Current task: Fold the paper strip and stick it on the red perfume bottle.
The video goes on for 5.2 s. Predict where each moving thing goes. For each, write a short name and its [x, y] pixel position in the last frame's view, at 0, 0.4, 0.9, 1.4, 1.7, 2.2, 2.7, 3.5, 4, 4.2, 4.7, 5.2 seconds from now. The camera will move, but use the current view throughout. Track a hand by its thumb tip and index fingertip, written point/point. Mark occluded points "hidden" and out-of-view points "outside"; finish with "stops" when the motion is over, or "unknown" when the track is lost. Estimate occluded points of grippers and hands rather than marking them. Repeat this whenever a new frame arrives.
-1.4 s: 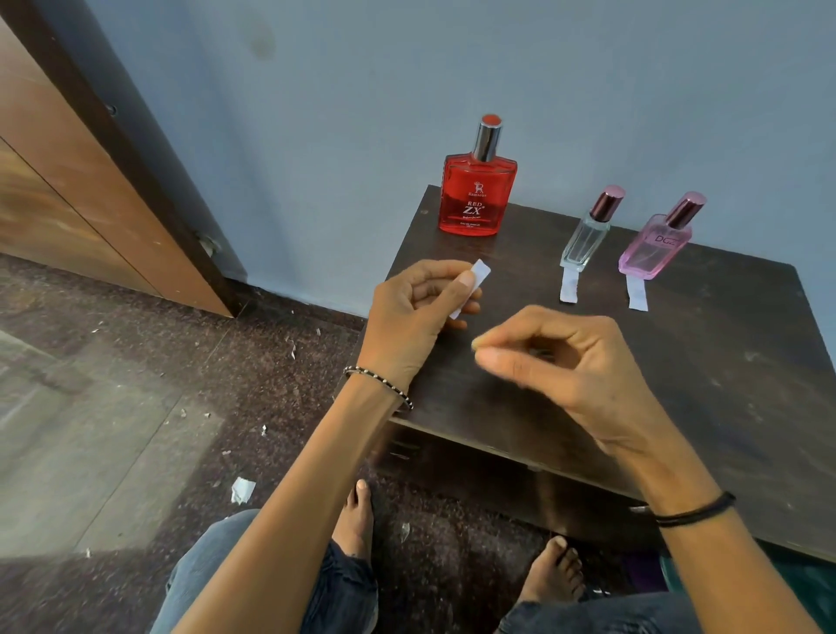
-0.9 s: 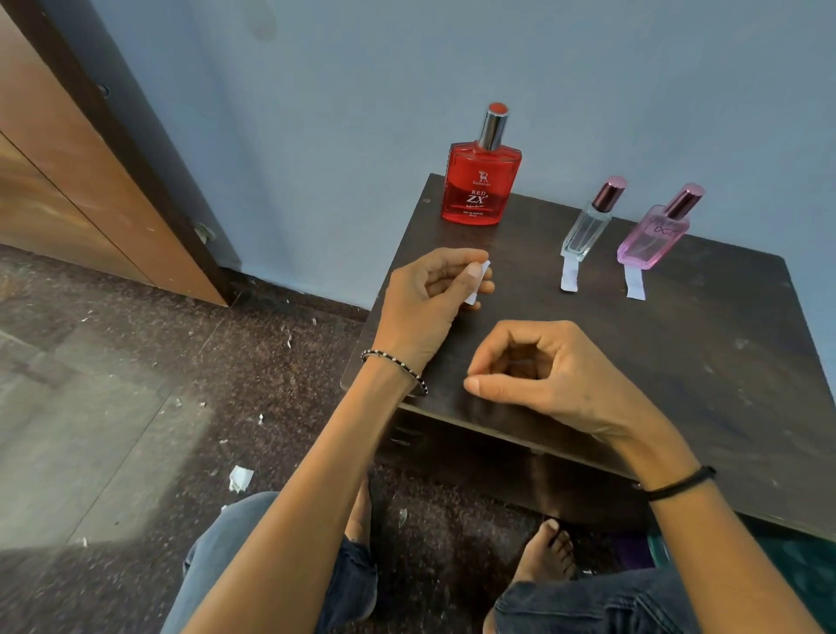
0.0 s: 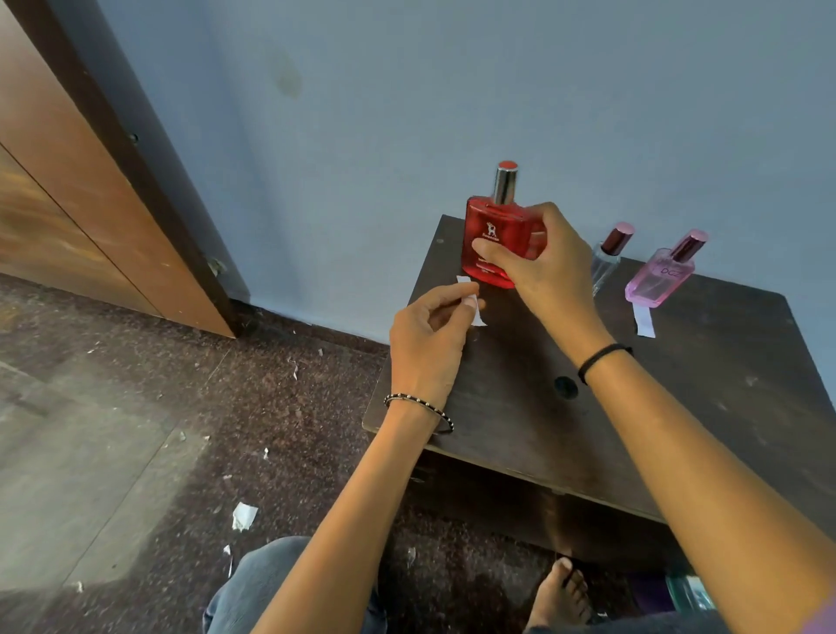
red perfume bottle: [498, 243] [550, 357] [536, 368] [541, 370] [549, 377] [543, 375] [596, 368] [569, 361] [565, 364] [565, 365] [582, 367] [623, 354]
silver bottle cap: [504, 182] [538, 275] [506, 294] [504, 293] [509, 294] [486, 288] [499, 285] [532, 298] [526, 301] [524, 301] [505, 290] [506, 289]
white paper strip: [472, 302] [501, 291] [517, 293] [515, 291] [521, 290] [481, 309] [510, 298] [543, 307] [539, 312] [537, 312] [527, 302] [523, 300]
left hand: [465, 300]/[472, 285] [484, 272]/[509, 287] [508, 283]/[517, 308] [506, 276]/[516, 308] [509, 278]/[527, 302] [485, 256]/[487, 299] [490, 272]/[502, 278] [527, 284]/[540, 298] [519, 282]/[531, 299] [518, 281]/[528, 298] [491, 273]/[505, 284] [494, 272]/[509, 283]
right hand: [478, 239]/[510, 218] [544, 341]/[539, 305] [515, 357]/[522, 323] [519, 354]/[526, 327] [541, 353]/[510, 336] [515, 364]/[528, 337] [612, 336]/[552, 315] [519, 376]/[558, 290] [517, 376]/[554, 299] [517, 376]/[554, 299] [518, 387]/[587, 296] [651, 308]/[575, 300]

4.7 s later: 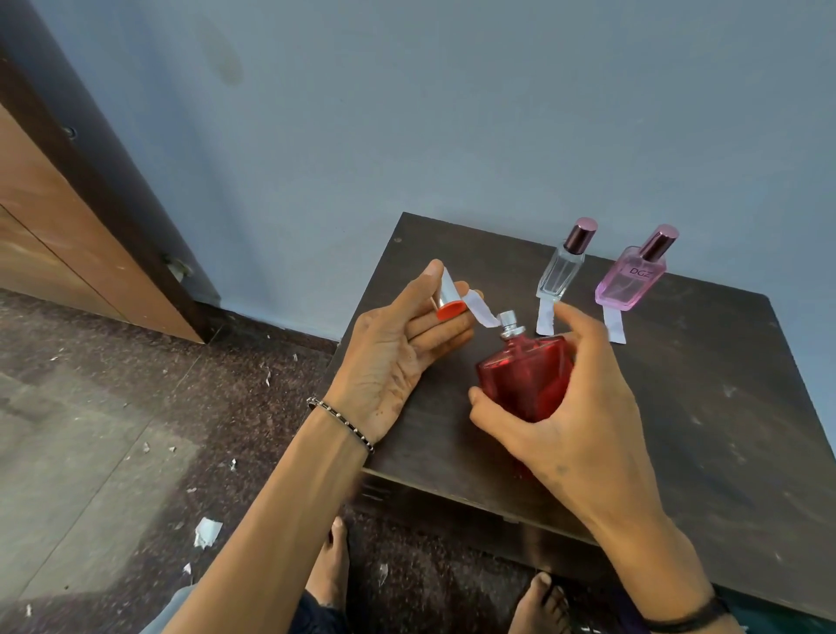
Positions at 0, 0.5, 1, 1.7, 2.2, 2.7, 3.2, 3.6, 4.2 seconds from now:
red perfume bottle: [528, 382] [570, 369] [507, 409] [513, 406] [521, 399] [552, 416] [742, 382] [817, 318] [758, 290]
silver bottle cap: [447, 294] [448, 293] [457, 293] [471, 312] [480, 310] [517, 321] [764, 283] outside [803, 233]
white paper strip: [478, 307] [473, 305] [485, 313] [494, 318] [505, 312] [496, 340] [620, 374] [719, 372] [714, 353]
left hand: [435, 275]/[456, 287] [438, 274]/[460, 286] [449, 273]/[459, 306] [478, 302]/[496, 335] [488, 302]/[507, 332] [486, 322]/[497, 325] [610, 373]/[618, 355] [703, 374]/[699, 359] [705, 328]/[705, 330]
right hand: [460, 404]/[540, 301] [604, 314]/[521, 306] [497, 376]/[473, 358] [501, 381]/[507, 364] [519, 370]/[515, 352] [550, 388]/[553, 371] [776, 359]/[751, 335] outside [782, 279]/[789, 260]

